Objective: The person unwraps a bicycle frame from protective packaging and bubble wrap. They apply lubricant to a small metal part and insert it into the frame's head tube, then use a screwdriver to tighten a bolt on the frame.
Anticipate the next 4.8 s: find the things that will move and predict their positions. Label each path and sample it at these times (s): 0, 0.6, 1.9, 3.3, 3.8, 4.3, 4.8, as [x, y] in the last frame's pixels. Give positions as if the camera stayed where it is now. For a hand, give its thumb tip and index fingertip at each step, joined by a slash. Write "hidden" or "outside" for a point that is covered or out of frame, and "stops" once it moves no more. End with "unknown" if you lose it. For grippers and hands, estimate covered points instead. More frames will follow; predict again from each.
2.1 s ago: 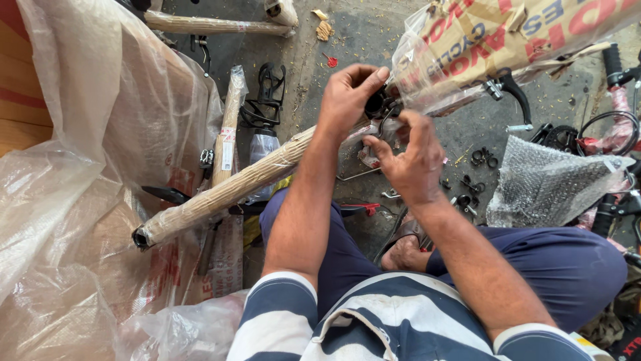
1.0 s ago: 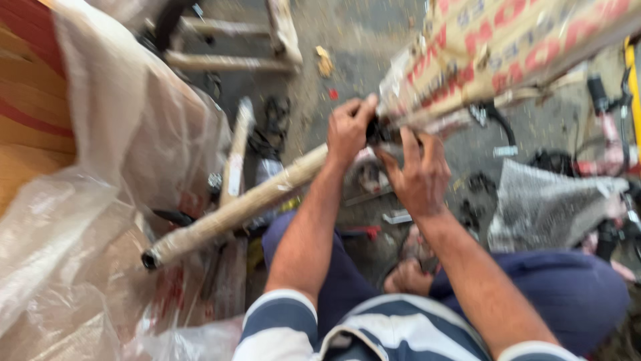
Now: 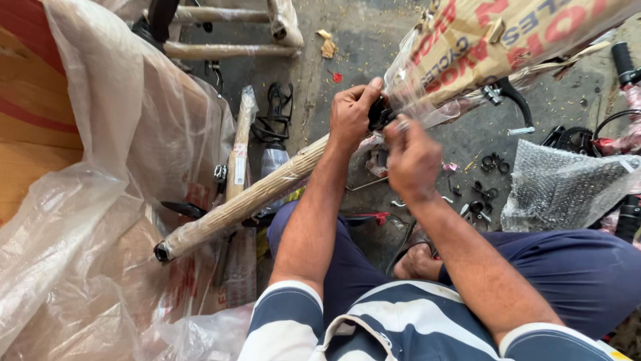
black quick-release seat clamp: [380, 112] [381, 116] [378, 115] [376, 120] [374, 125] stops
left hand: [377, 83]/[382, 101] [379, 83]/[382, 102] [375, 81]/[380, 102] [366, 86]/[374, 100] [314, 126]/[309, 117] [230, 259]/[227, 257] [311, 230]/[313, 227]
right hand: [396, 120]/[399, 120] [389, 128]/[405, 111] [385, 124]/[397, 121] [406, 125]/[392, 137] [464, 232]/[464, 229] [537, 204]/[529, 201] [615, 277]/[619, 269]

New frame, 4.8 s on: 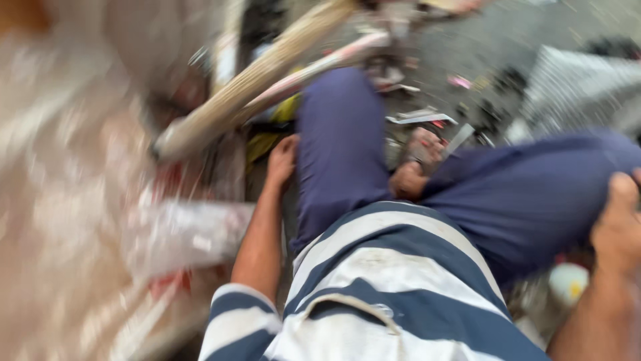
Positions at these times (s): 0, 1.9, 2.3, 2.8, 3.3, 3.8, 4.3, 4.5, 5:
bubble-wrapped bicycle saddle: [586, 95] outside [524, 176] [458, 39] outside outside outside outside outside
left hand: [299, 138]/[303, 137] [572, 115]/outside [512, 175]/[540, 112] [437, 66]/[427, 17] outside outside [312, 7]/outside [308, 10]/outside [311, 14]/outside
right hand: [611, 190]/[618, 183] outside [595, 127]/[566, 93] [499, 133]/[524, 58] outside outside outside [404, 8]/outside [383, 2]/outside

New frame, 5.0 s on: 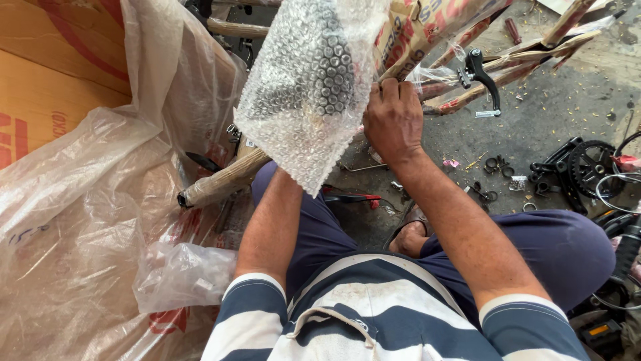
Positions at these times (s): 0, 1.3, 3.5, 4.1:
bubble-wrapped bicycle saddle: [309, 80] [329, 83] [302, 108] [308, 79]
left hand: [318, 108]/[317, 88] [342, 112]/[344, 98] [331, 106]/[330, 92] [284, 174]/[266, 162]
right hand: [369, 107]/[376, 87] [380, 107]/[375, 92] [260, 73]/[276, 74] [393, 189]/[398, 169]

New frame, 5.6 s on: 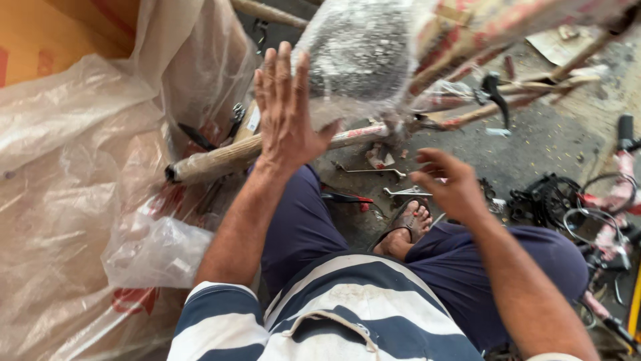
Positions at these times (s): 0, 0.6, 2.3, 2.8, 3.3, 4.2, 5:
paper-wrapped bicycle frame: [386, 110] [386, 110] [429, 141] [392, 136] [380, 141] [379, 143] [380, 146]
bubble-wrapped bicycle saddle: [359, 55] [338, 84] hidden hidden hidden hidden hidden
left hand: [339, 114]/[300, 58] [260, 152]/[249, 147] [320, 276]/[311, 243] [343, 189]/[333, 192] [370, 196]/[372, 207] [363, 204]/[361, 208] [356, 197]/[357, 206]
right hand: [413, 177]/[418, 153] [438, 147]/[441, 132] unknown

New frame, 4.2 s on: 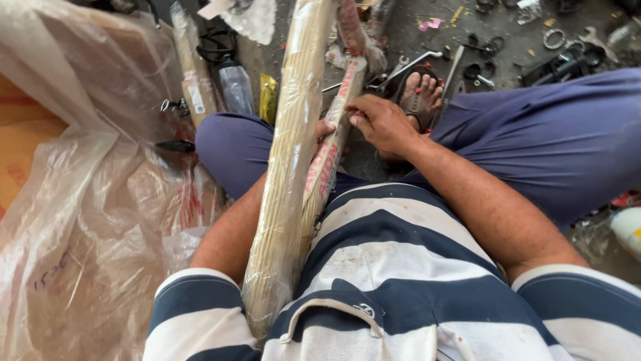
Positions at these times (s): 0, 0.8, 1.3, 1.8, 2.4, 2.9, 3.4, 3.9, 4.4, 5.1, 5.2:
paper-wrapped bicycle frame: [329, 35] [332, 35] outside outside outside outside [331, 50] stops
wooden-handled screwdriver: hidden hidden hidden [516, 248] [512, 249] [590, 242] [501, 184] [401, 119] [396, 120] [387, 105] [384, 100]
left hand: [330, 128]/[338, 129] [325, 122]/[338, 127] [319, 124]/[331, 135] [317, 116]/[329, 133] [311, 117]/[330, 131] [311, 119]/[328, 130] [337, 122]/[348, 132] [340, 127]/[348, 140] [338, 130]/[338, 129] stops
right hand: [354, 124]/[348, 111] [338, 126]/[330, 120] [383, 155]/[380, 134] [583, 181]/[592, 179] [508, 231]/[518, 234] [552, 236]/[559, 229] [517, 176]/[516, 173] [394, 119]/[401, 115] [387, 125]/[398, 120] [361, 113]/[377, 113] [362, 110]/[374, 110]

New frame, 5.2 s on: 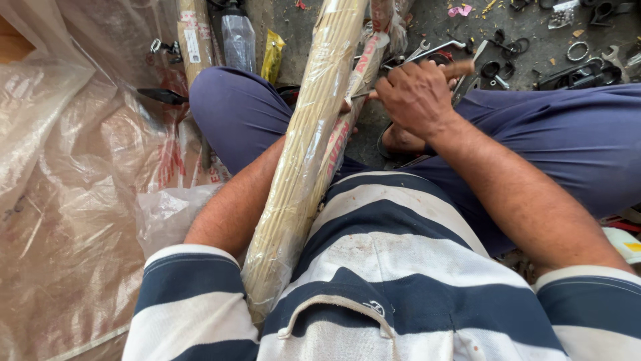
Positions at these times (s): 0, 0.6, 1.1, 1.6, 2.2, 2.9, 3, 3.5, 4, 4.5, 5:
wooden-handled screwdriver: [411, 82] [409, 79] [403, 67] [406, 83] [407, 94] [393, 131] [388, 142] [381, 148] [462, 103] [402, 74] [390, 96]
left hand: [350, 105]/[349, 103] [345, 85]/[352, 85] [349, 104]/[357, 87] [351, 115]/[362, 87] [351, 120]/[359, 98] [354, 91]/[350, 86] [352, 91]/[351, 90] [361, 95]/[358, 76] [354, 90]/[351, 79] [362, 97]/[349, 87] [350, 94]/[346, 97]
right hand: [379, 91]/[391, 92] [373, 88]/[388, 87] [365, 92]/[375, 92] [354, 99]/[372, 99] [377, 111]/[379, 110] [378, 128]/[380, 122] [370, 138]/[371, 126] [363, 149]/[363, 141] [434, 106]/[423, 88] [395, 81]/[393, 67] [359, 96]/[354, 73]

